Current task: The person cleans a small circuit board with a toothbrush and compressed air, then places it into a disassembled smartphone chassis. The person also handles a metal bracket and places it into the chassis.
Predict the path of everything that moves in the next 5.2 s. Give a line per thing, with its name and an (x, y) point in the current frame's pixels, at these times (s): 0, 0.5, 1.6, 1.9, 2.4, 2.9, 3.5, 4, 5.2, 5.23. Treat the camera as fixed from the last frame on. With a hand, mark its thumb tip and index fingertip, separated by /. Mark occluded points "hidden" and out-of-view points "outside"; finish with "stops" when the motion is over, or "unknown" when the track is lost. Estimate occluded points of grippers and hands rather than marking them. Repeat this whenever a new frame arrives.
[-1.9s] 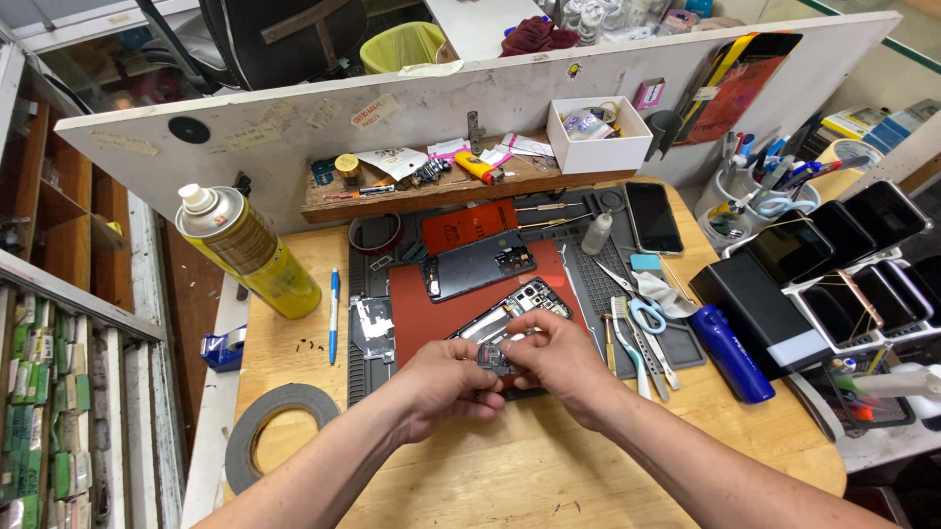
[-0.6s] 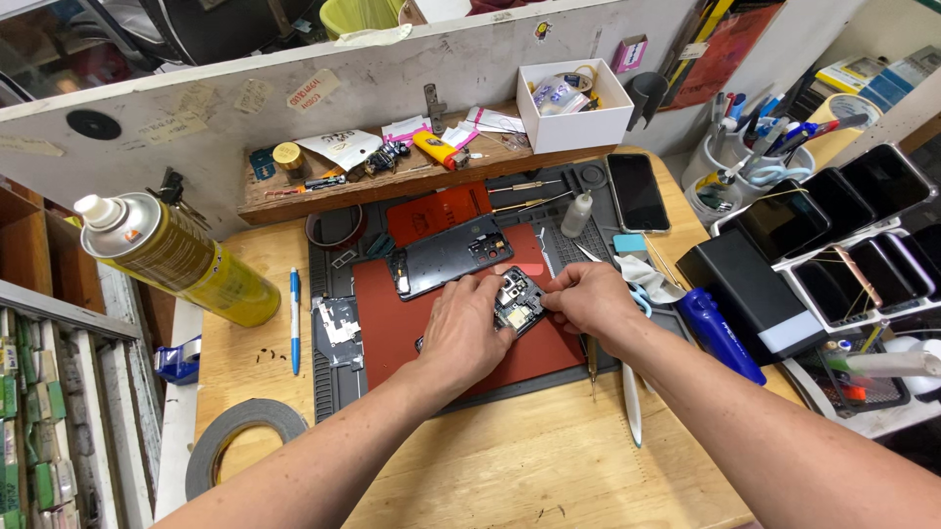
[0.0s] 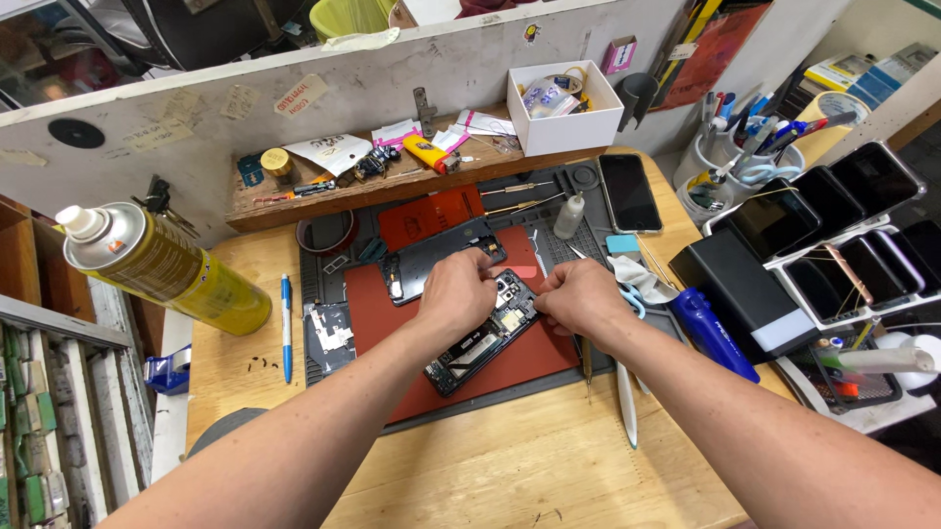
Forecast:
left hand: (488, 282)/(488, 267) (513, 286)/(502, 260) (519, 352)/(532, 310) (515, 354)/(529, 310) (515, 354)/(524, 314) (516, 363)/(525, 318) (518, 359)/(528, 320) (511, 361)/(523, 325) (510, 352)/(523, 322) (510, 352)/(523, 323)
right hand: (535, 305)/(542, 304) (535, 304)/(546, 302) (515, 273)/(528, 281) (512, 277)/(528, 280) (535, 290)/(541, 290) (535, 309)/(550, 301) (536, 313)/(553, 303) (543, 303)/(543, 301) stops

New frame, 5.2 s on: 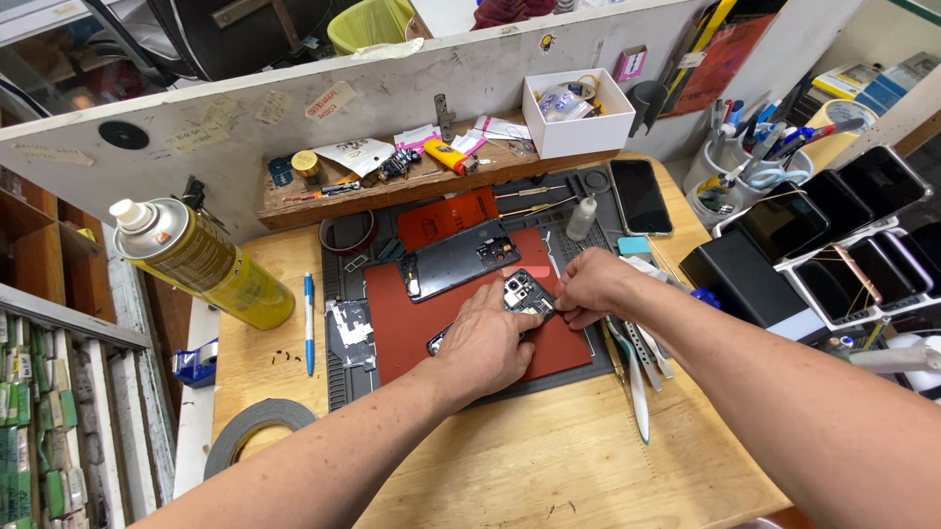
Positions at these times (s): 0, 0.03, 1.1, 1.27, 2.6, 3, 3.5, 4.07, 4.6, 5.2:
small dark circuit board: (410, 276) (410, 276) (410, 276) (410, 276) (408, 268) (408, 269) (413, 266) (411, 270) (347, 295) (262, 319)
white and teal toothbrush: (634, 366) (634, 366) (634, 366) (634, 366) (634, 366) (634, 366) (634, 366) (625, 365) (488, 273) (341, 295)
left hand: (526, 350)/(538, 322) (526, 351)/(538, 323) (481, 391)/(451, 328) (477, 390)/(456, 330) (419, 283)/(395, 276) (413, 285)/(398, 279) (413, 286)/(403, 283) (415, 289)/(398, 284) (348, 309)/(335, 296) (253, 347)/(237, 329)
right hand: (555, 305)/(558, 301) (555, 305)/(559, 302) (546, 316)/(562, 307) (550, 319)/(566, 307) (541, 319)/(560, 308) (540, 322)/(560, 309) (566, 305)/(580, 294) (636, 362)/(631, 344) (494, 282)/(479, 277) (326, 315)/(316, 297)

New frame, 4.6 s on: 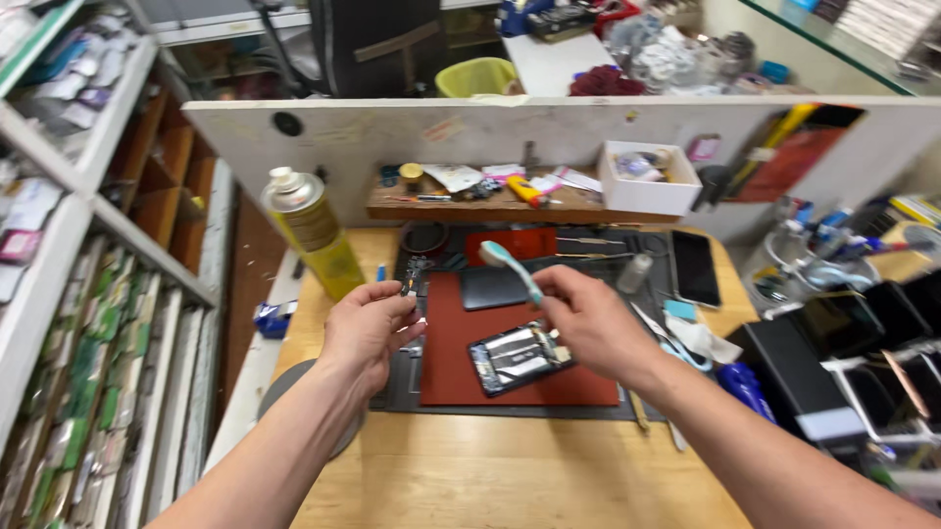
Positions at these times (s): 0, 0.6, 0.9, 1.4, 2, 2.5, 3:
small dark circuit board: (410, 287) (337, 289) (319, 308) (318, 307) (352, 308) (418, 328) (460, 358)
white and teal toothbrush: (537, 294) (339, 282) (327, 295) (328, 303) (394, 299) (653, 342) (635, 316)
left hand: (409, 299)/(399, 286) (326, 310)/(315, 294) (313, 320)/(299, 292) (314, 321)/(294, 295) (340, 322)/(337, 313) (405, 341)/(407, 325) (445, 358)/(444, 341)
right hand: (542, 301)/(529, 294) (394, 297)/(388, 280) (390, 309)/(384, 297) (379, 314)/(373, 301) (430, 310)/(416, 292) (654, 345)/(657, 328) (621, 336)/(621, 329)

